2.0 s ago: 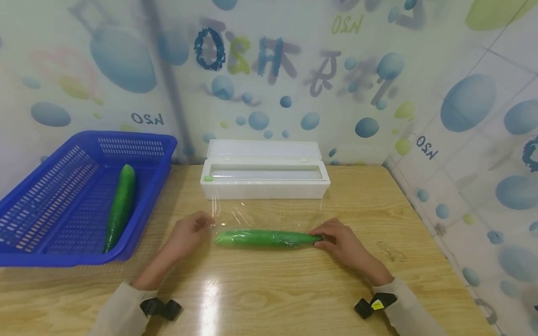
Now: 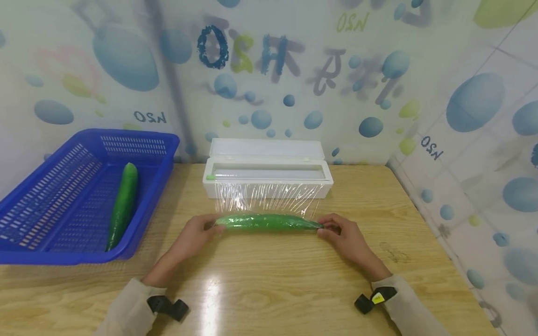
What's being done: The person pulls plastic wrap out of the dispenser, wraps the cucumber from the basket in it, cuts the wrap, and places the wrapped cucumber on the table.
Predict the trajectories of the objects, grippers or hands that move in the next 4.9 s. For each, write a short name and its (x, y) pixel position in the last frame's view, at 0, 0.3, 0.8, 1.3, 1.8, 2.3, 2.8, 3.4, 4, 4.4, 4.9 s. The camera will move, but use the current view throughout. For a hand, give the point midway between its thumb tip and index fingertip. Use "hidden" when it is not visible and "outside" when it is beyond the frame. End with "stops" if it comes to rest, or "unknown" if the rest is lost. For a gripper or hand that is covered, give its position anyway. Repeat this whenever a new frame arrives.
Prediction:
green cucumber: (269, 222) (269, 220) (270, 218) (269, 215) (270, 213) (271, 208) (270, 204) stops
left hand: (219, 220) (217, 222) (217, 222) (217, 217) (218, 211) (218, 208) stops
right hand: (314, 226) (314, 224) (314, 219) (316, 218) (315, 213) (315, 209) (314, 205) stops

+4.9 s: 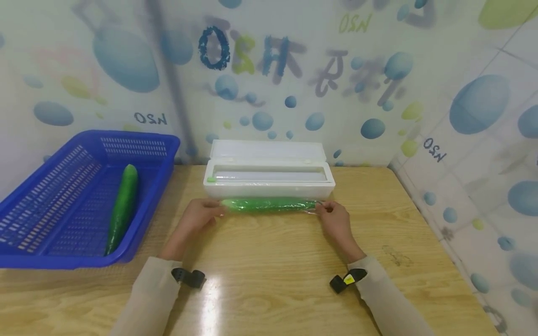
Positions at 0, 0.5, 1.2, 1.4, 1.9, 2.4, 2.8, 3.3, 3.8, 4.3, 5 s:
left hand: (220, 209) (204, 192) (214, 176) (212, 176) stops
right hand: (315, 207) (318, 202) (291, 173) (258, 168) (214, 174) (209, 179) (210, 178) (212, 178) (217, 179) stops

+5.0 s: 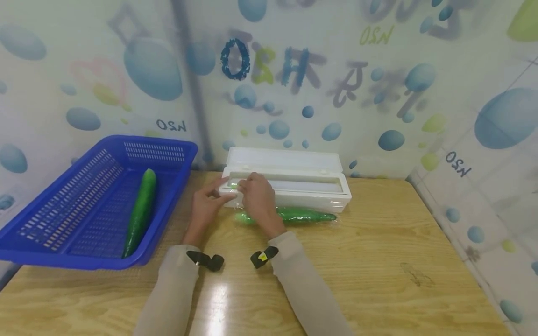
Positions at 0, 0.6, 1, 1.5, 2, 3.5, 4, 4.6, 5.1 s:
small green slide cutter: (234, 186) (235, 185) (236, 186) (238, 187) (239, 187) (242, 186) (244, 187) (247, 187) (256, 186)
right hand: (235, 186) (236, 187) (237, 187) (239, 187) (239, 187) (243, 187) (245, 187) (246, 186) (254, 187)

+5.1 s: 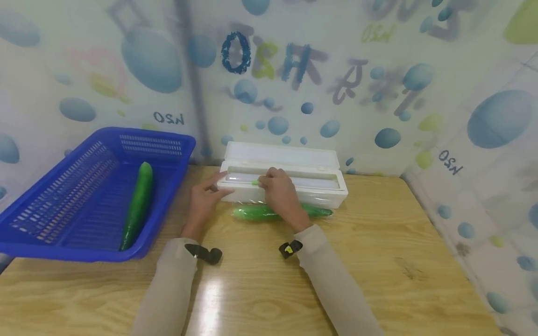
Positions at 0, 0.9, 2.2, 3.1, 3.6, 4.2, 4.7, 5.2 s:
small green slide cutter: (255, 182) (257, 183) (275, 184) (294, 185) (304, 186) (313, 187) (315, 187) (318, 187)
right hand: (253, 182) (255, 183) (277, 184) (294, 185) (305, 186) (313, 187) (316, 187) (318, 188)

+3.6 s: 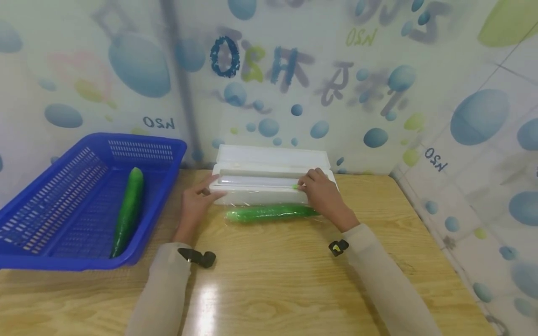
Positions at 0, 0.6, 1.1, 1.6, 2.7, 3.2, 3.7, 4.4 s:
small green slide cutter: (296, 187) (304, 187) (306, 187) (309, 187) (325, 188) (328, 187) (331, 187) (333, 188)
right hand: (297, 186) (305, 187) (307, 187) (310, 188) (327, 187) (330, 187) (334, 187) (326, 209)

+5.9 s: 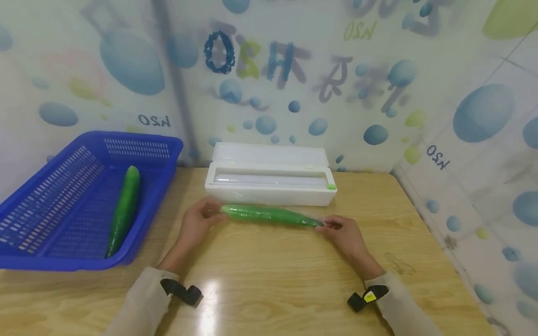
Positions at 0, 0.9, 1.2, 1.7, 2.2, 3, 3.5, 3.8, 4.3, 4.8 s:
green cucumber: (272, 216) (268, 234) (267, 236) (266, 238) (265, 240) (268, 241) (266, 243) stops
sheet of clear plastic wrap: (272, 213) (268, 230) (267, 233) (266, 237) (265, 240) (268, 241) (266, 243) stops
left hand: (219, 211) (213, 228) (213, 230) (215, 224) (216, 234) (215, 230) (215, 236) (215, 234) stops
right hand: (314, 225) (314, 236) (313, 237) (312, 239) (316, 243) (311, 236) (307, 246) stops

